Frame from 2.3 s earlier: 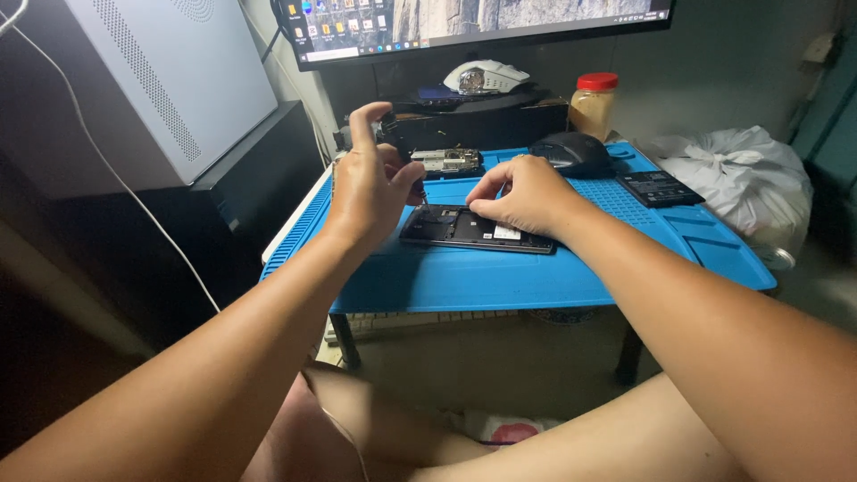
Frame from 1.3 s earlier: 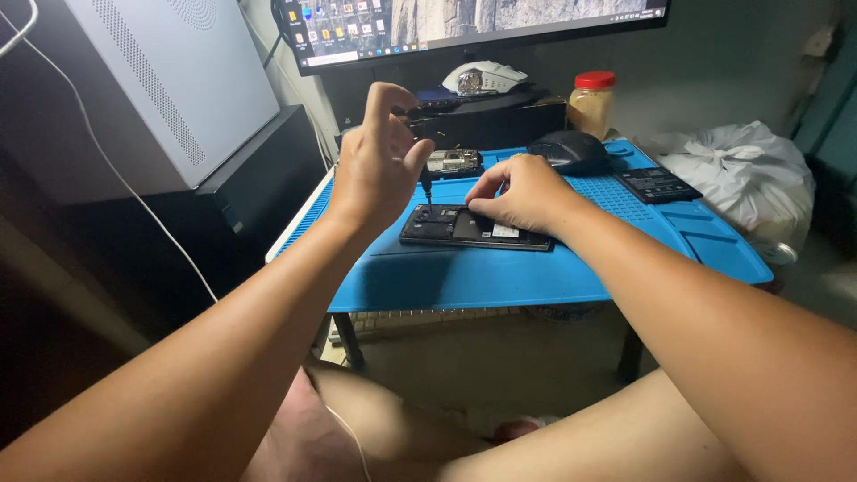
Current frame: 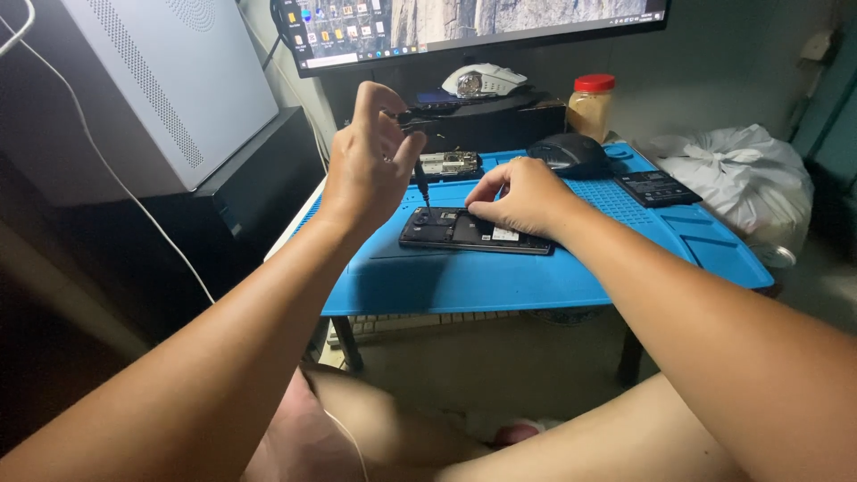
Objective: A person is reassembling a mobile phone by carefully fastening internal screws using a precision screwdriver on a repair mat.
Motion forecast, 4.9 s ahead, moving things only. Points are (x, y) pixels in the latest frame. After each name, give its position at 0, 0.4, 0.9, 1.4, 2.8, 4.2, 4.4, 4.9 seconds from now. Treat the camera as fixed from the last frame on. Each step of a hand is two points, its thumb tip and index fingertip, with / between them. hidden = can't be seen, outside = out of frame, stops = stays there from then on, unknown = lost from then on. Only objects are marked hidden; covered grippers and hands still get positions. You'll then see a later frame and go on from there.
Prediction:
black precision screwdriver: (415, 162) (414, 161) (413, 161) (406, 159) (417, 168) (420, 174) (435, 171) (440, 167)
left hand: (420, 136)/(398, 111) (409, 147)/(399, 107) (412, 143)/(400, 107) (417, 166)/(392, 97) (431, 178)/(399, 118) (426, 181)/(406, 127) (434, 173)/(429, 113) (460, 169)/(433, 116)

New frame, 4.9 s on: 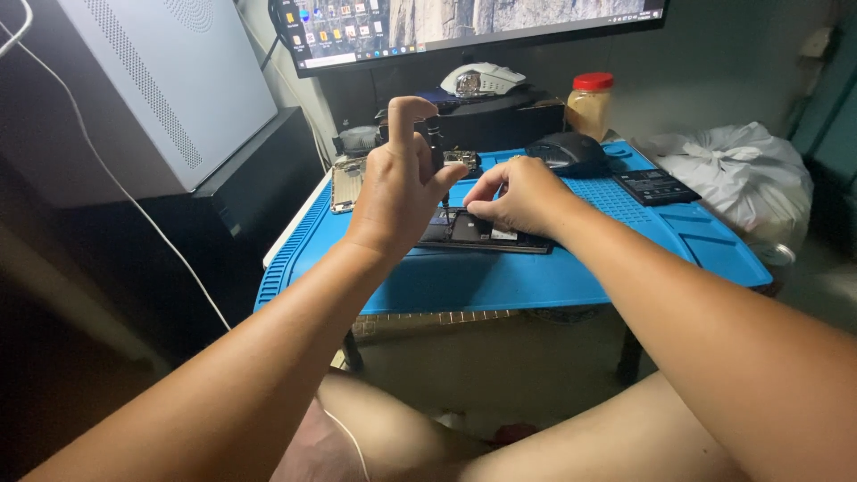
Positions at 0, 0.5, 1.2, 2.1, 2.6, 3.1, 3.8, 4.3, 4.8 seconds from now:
black precision screwdriver: (439, 167) (444, 166) (440, 167) (443, 166) (437, 166) (380, 154) (358, 160) (404, 184) (363, 177)
left hand: (459, 170)/(432, 116) (453, 145)/(436, 107) (452, 143)/(426, 113) (445, 154)/(431, 112) (444, 166)/(425, 117) (399, 155)/(374, 139) (364, 148)/(345, 140) (416, 181)/(379, 128) (371, 176)/(333, 125)

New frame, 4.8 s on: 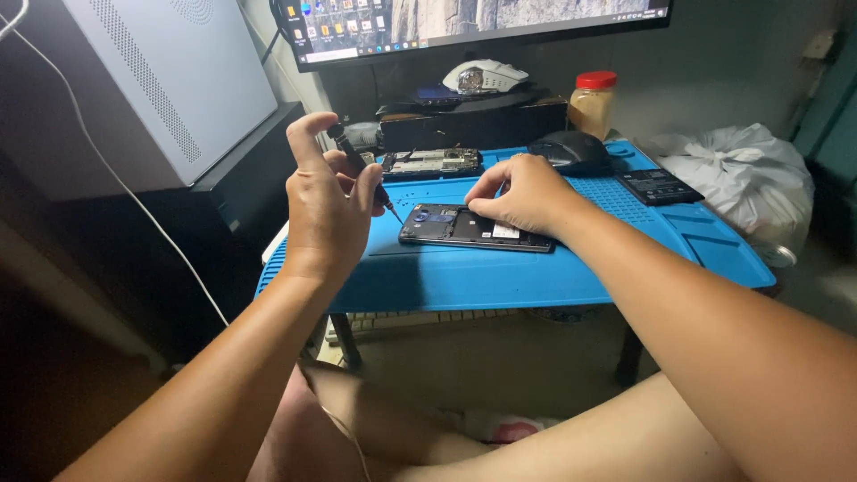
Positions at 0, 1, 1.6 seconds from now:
black precision screwdriver: (366, 173) (318, 210) (326, 236)
left hand: (374, 172)/(336, 120) (319, 222)/(310, 212) (326, 306)/(326, 286)
right hand: (474, 203)/(466, 199) (470, 199)/(466, 199) (520, 156)/(507, 163)

